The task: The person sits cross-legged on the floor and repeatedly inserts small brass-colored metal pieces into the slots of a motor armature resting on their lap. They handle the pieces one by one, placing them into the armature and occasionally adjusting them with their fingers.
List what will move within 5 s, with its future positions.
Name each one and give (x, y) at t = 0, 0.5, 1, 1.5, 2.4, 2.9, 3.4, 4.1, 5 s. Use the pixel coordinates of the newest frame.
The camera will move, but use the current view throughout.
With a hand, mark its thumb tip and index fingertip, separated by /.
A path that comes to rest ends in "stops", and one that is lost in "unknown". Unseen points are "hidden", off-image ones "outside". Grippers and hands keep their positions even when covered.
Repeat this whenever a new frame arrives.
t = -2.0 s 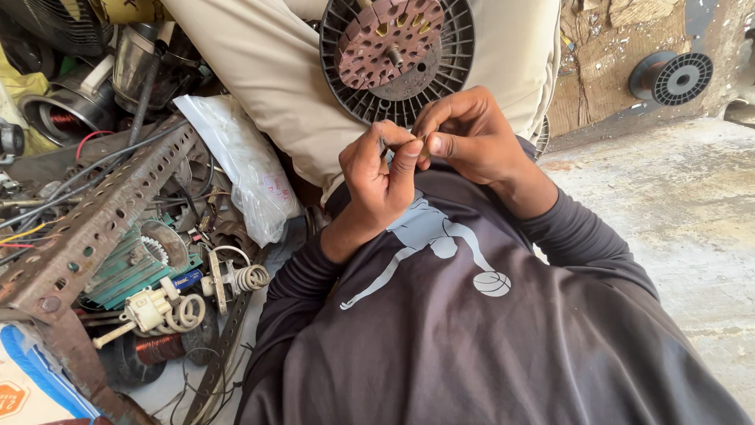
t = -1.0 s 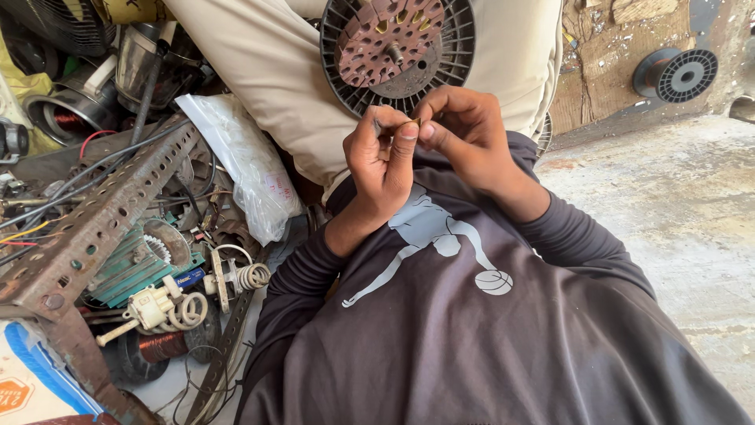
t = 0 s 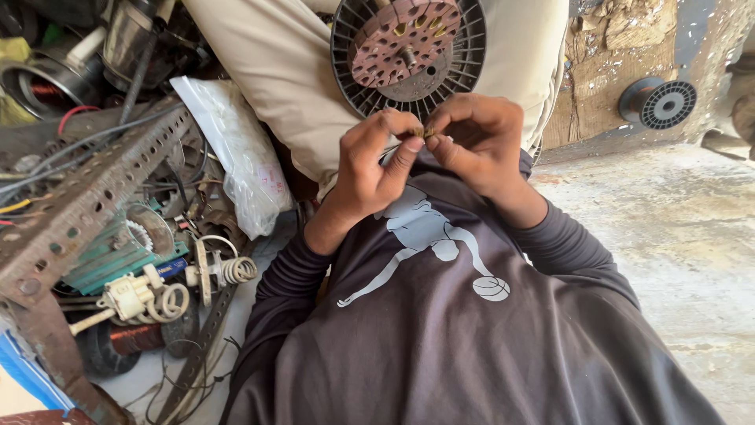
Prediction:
slotted motor armature with shaft: (405, 41) (405, 41) (405, 41) (405, 41) (411, 61) (409, 56) (407, 57) (394, 80) (390, 70)
small brass-colored piece: (426, 135) (423, 135) (406, 132) (392, 122) hidden hidden hidden hidden hidden
left hand: (421, 136)/(414, 127) (416, 141)/(407, 140) (401, 136)/(393, 135) (392, 127)/(379, 124) (367, 78)/(359, 53) (370, 67)/(364, 39) (386, 72)/(362, 43) (377, 86)/(351, 58) (378, 87)/(345, 66)
right hand: (433, 138)/(436, 130) (436, 130)/(441, 131) (416, 129)/(423, 128) (401, 122)/(403, 121) (399, 81)/(409, 68) (398, 65)/(406, 59) (409, 67)/(405, 59) (399, 75)/(404, 23) (392, 90)/(399, 26)

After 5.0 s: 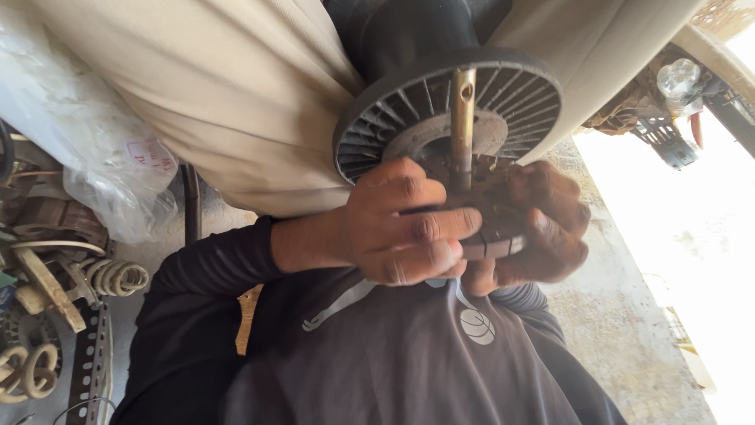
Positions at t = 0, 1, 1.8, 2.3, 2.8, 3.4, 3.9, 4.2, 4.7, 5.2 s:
slotted motor armature with shaft: (478, 224) (502, 232) (484, 222) (486, 231) (504, 266) (500, 324) stops
small brass-colored piece: hidden hidden hidden hidden hidden (473, 304) (464, 307) (465, 321) (473, 326) (473, 332)
left hand: (467, 255)/(448, 243) (490, 233)/(498, 247) (457, 218)/(456, 198) (460, 226)/(463, 217) (463, 263)/(464, 254) (474, 323)/(463, 317) (466, 326)/(453, 314) (471, 331)/(457, 321) (477, 339)/(467, 331) (476, 338)/(463, 336)
right hand: (473, 250)/(536, 215) (540, 254)/(538, 192) unknown

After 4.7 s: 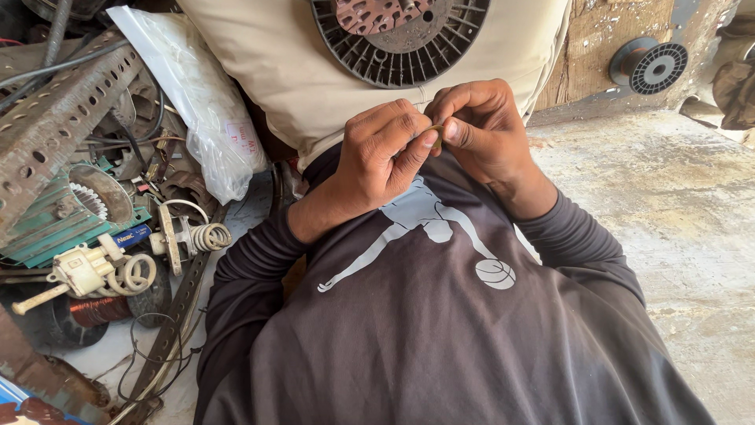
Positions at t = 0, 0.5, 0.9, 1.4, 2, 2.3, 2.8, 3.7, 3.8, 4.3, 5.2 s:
small brass-colored piece: (438, 129) (439, 134) (439, 136) (447, 140) (443, 140) (444, 139) (442, 143) (434, 125) (435, 127) (439, 124) (429, 103)
left hand: (437, 131)/(430, 132) (440, 137)/(425, 136) (439, 140)/(424, 138) (449, 143)/(434, 146) (444, 143)/(427, 144) (444, 145)/(430, 140) (443, 149)/(428, 142) (435, 124)/(425, 126) (434, 123)/(427, 125) (436, 126)/(425, 124) (426, 103)/(418, 108)
right hand: (448, 128)/(442, 127) (446, 137)/(442, 133) (444, 138)/(440, 135) (461, 135)/(452, 138) (446, 142)/(443, 138) (445, 139)/(443, 137) (443, 143)/(442, 139) (442, 120)/(439, 125) (445, 122)/(436, 122) (437, 129)/(433, 126) (437, 112)/(432, 112)

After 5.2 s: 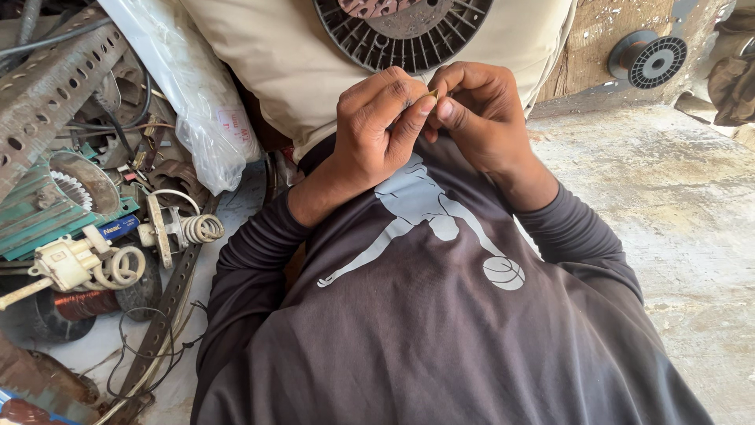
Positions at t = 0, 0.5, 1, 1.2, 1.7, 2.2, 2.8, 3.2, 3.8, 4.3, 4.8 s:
small brass-colored piece: (434, 94) (435, 91) (424, 87) (427, 84) (425, 93) (435, 106) (433, 111) (436, 102) (436, 93) (431, 85) (431, 82)
left hand: (431, 94)/(423, 99) (435, 88)/(423, 93) (413, 68)/(412, 77) (420, 85)/(409, 86) (427, 97)/(414, 96) (432, 102)/(426, 103) (429, 110)/(420, 108) (429, 94)/(421, 101) (431, 89)/(423, 90) (427, 84)/(419, 84) (424, 81)/(416, 80)
right hand: (442, 104)/(436, 104) (435, 92)/(440, 95) (418, 99)/(424, 87) (433, 84)/(438, 78) (435, 94)/(442, 93) (448, 107)/(441, 103) (436, 107)/(437, 106) (446, 103)/(439, 99) (439, 95)/(437, 92) (437, 93)/(436, 92) (439, 83)/(445, 82)

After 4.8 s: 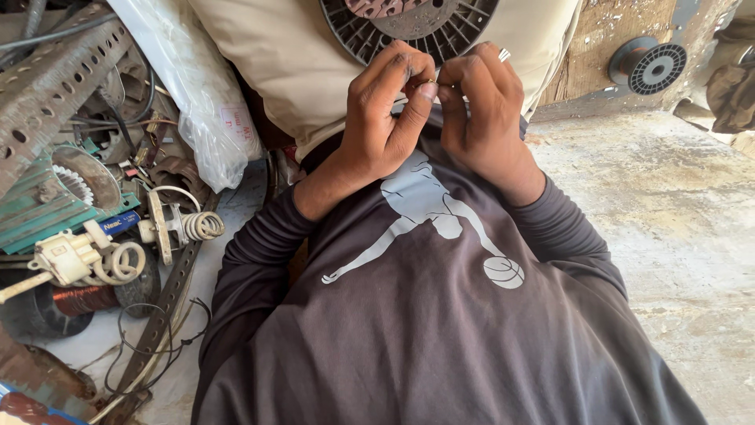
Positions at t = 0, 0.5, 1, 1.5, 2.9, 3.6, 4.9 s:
slotted motor armature with shaft: (385, 6) (385, 6) (385, 6) (385, 6) (385, 6) outside outside
small brass-colored piece: (438, 83) (435, 106) (443, 91) (436, 108) (396, 73) hidden hidden
left hand: (431, 81)/(423, 80) (433, 107)/(436, 93) (434, 90)/(428, 82) (435, 107)/(422, 108) (374, 64)/(365, 55) (393, 5)/outside (416, 20)/outside
right hand: (444, 84)/(450, 84) (446, 104)/(438, 105) (444, 91)/(450, 82) (453, 101)/(452, 99) (399, 80)/(404, 64) (431, 9)/(447, 7) outside

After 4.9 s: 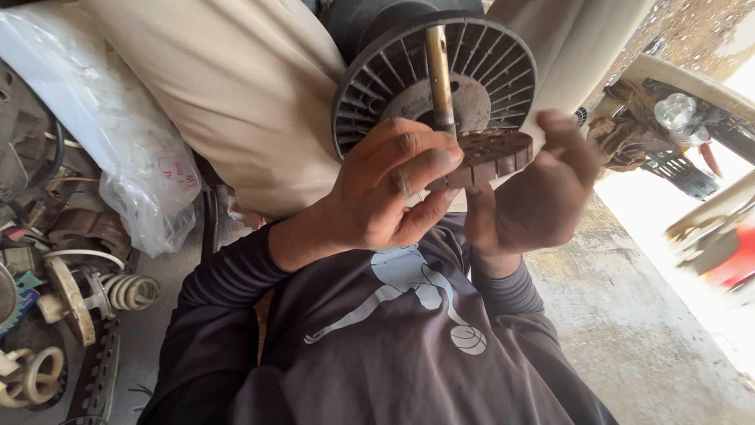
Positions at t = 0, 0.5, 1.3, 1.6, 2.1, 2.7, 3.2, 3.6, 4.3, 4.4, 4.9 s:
slotted motor armature with shaft: (474, 158) (450, 150) (462, 156) (459, 157) (451, 160) (479, 151) (459, 154) (490, 159) stops
left hand: (456, 186)/(449, 151) (434, 193)/(433, 178) (442, 196)/(452, 187) (447, 202)/(437, 178) (436, 191)/(423, 123) (463, 161)/(447, 121) (434, 169)/(408, 139) (427, 225)/(404, 197) (486, 269)/(467, 260) (480, 264)/(463, 258) (483, 262)/(469, 260)
right hand: (479, 175)/(534, 150) (439, 206)/(512, 170) (447, 213)/(518, 180) (461, 208)/(519, 177) (470, 185)/(515, 149) (568, 144)/(553, 117) unknown

